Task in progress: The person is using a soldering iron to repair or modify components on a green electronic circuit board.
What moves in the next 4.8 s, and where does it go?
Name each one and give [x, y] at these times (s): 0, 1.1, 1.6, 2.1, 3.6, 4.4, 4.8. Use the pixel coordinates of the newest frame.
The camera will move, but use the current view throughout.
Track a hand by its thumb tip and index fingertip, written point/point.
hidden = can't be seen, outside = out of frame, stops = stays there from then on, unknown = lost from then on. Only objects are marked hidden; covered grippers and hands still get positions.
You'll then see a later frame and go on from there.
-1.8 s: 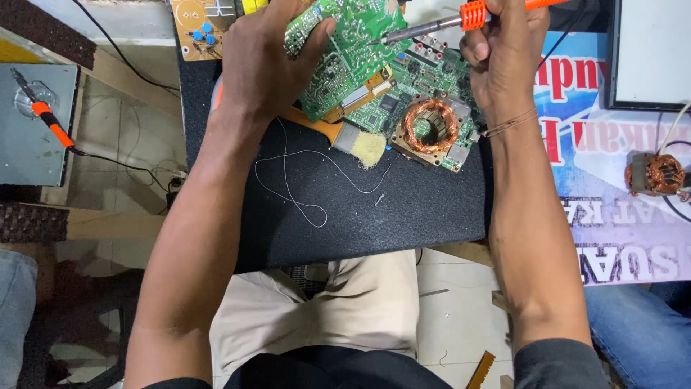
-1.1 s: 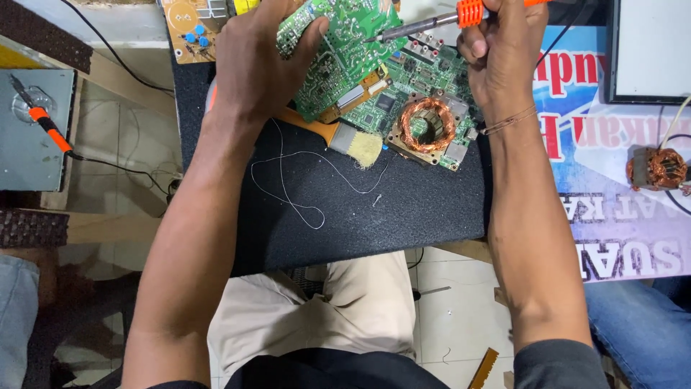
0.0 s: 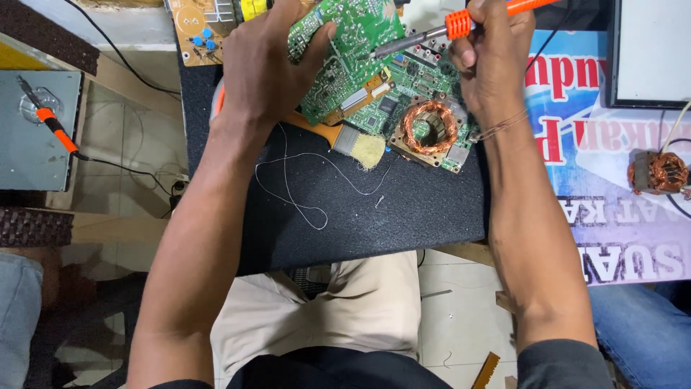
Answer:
green circuit board: [345, 54] [344, 53] [345, 54] [344, 53] [346, 55] [354, 55] [359, 51]
left hand: [331, 29]/[309, 3] [327, 28]/outside [327, 29]/[308, 1] [327, 29]/[305, 8] [336, 29]/[314, 4] [345, 37]/outside [344, 40]/[326, 7]
right hand: outside/[479, 24] outside/[494, 19] outside/[494, 24] outside/[497, 21] outside/[495, 20] outside/[497, 29] outside/[497, 23]

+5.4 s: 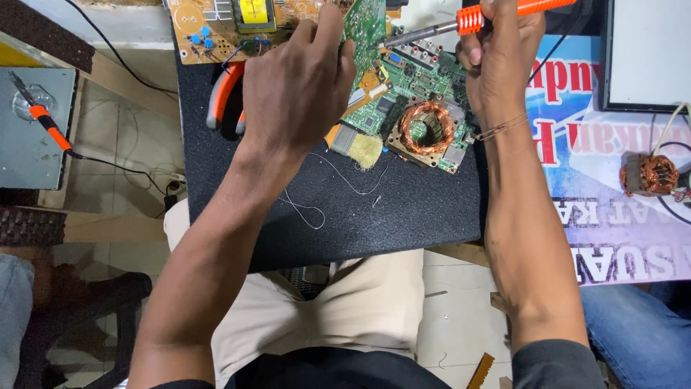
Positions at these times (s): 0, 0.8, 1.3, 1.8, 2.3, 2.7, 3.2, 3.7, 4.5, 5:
green circuit board: [363, 45] [347, 55] stops
left hand: [349, 46]/[333, 9] [330, 31]/outside [328, 30]/[309, 1] [327, 31]/[308, 1] [327, 29]/[308, 7] [326, 32]/[307, 3] [328, 32]/[311, 8] [330, 32]/[313, 8] [337, 34]/[314, 18] [331, 33]/[316, 7]

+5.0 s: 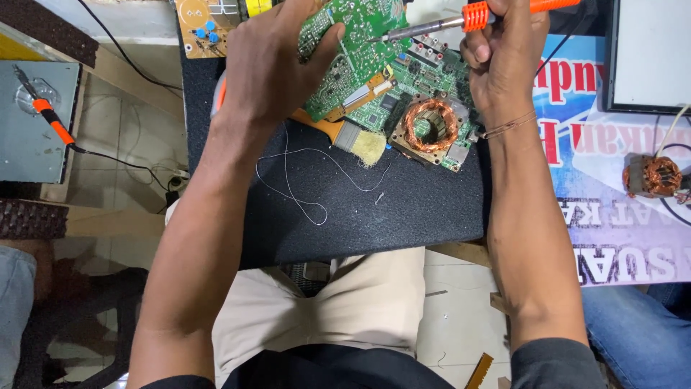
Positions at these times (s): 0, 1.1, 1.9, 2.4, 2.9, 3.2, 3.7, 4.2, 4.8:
orange-handled soldering iron: [474, 16] [475, 17] [476, 18] [477, 17] [476, 17] [476, 17] [475, 17] [461, 28] [476, 16]
right hand: outside/[503, 19] outside/[501, 20] outside/[498, 17] outside/[496, 19] outside/[497, 19] outside/[496, 19] outside/[496, 20] [474, 4]/[476, 23] outside/[496, 16]

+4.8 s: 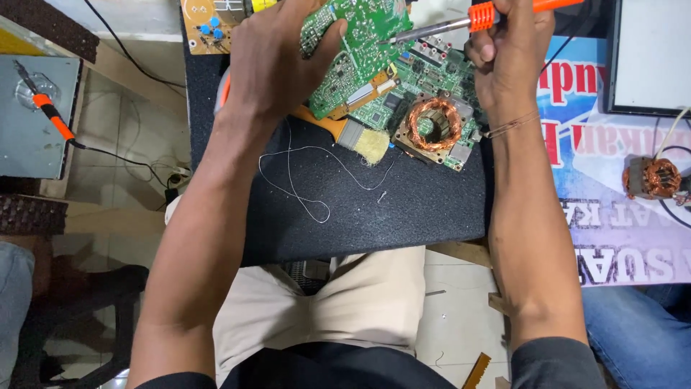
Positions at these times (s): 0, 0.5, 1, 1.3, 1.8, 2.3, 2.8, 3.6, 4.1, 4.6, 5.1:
orange-handled soldering iron: [482, 16] [476, 18] [471, 24] [472, 24] [467, 26] stops

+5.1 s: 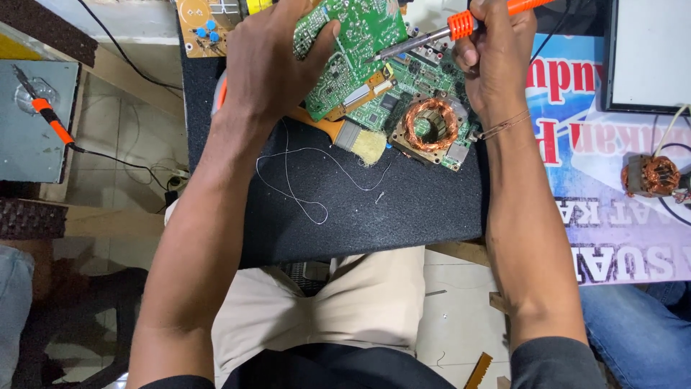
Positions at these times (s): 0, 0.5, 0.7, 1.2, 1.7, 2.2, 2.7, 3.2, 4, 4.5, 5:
green circuit board: [350, 50] [348, 48] [357, 48] [363, 50] [369, 51] [368, 51] [375, 49] [375, 46] [370, 48] [364, 48] [356, 49]
orange-handled soldering iron: [461, 25] [476, 13] [477, 6] [464, 10] [463, 9] [460, 10] [460, 12] [460, 11] [460, 11] [457, 10] [468, 11]
left hand: [334, 25]/[316, 3] [326, 16]/[316, 7] [321, 11]/outside [326, 10]/[326, 25] [323, 9]/[311, 35] [324, 14]/[318, 29] [321, 8]/[307, 32] [323, 7]/[312, 30] [329, 20]/[317, 31] [326, 17]/[317, 30] [320, 12]/[322, 11]
right hand: outside/[488, 25] outside/[499, 20] outside/[503, 8] outside/[485, 13] outside/[488, 26] outside/[483, 23] outside/[480, 25] outside/[483, 29] outside outside outside/[486, 16]

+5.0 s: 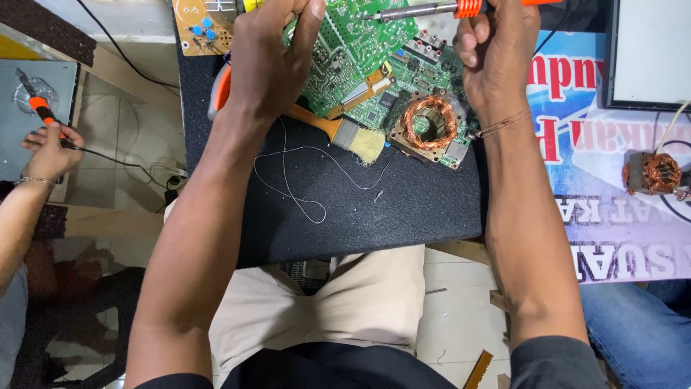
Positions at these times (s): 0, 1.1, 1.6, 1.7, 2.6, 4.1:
green circuit board: [351, 45] [331, 54] [318, 45] [318, 45] [318, 45] [334, 48]
orange-handled soldering iron: [466, 8] [467, 7] [466, 6] [467, 7] outside outside
left hand: [316, 9]/[318, 8] [303, 7]/[286, 33] [247, 9]/[233, 37] [245, 9]/[237, 21] [354, 72]/[372, 76] [332, 39]/outside
right hand: outside/[485, 12] outside/[484, 12] outside/[484, 7] outside/[484, 4] outside/[514, 14] outside/[510, 20]

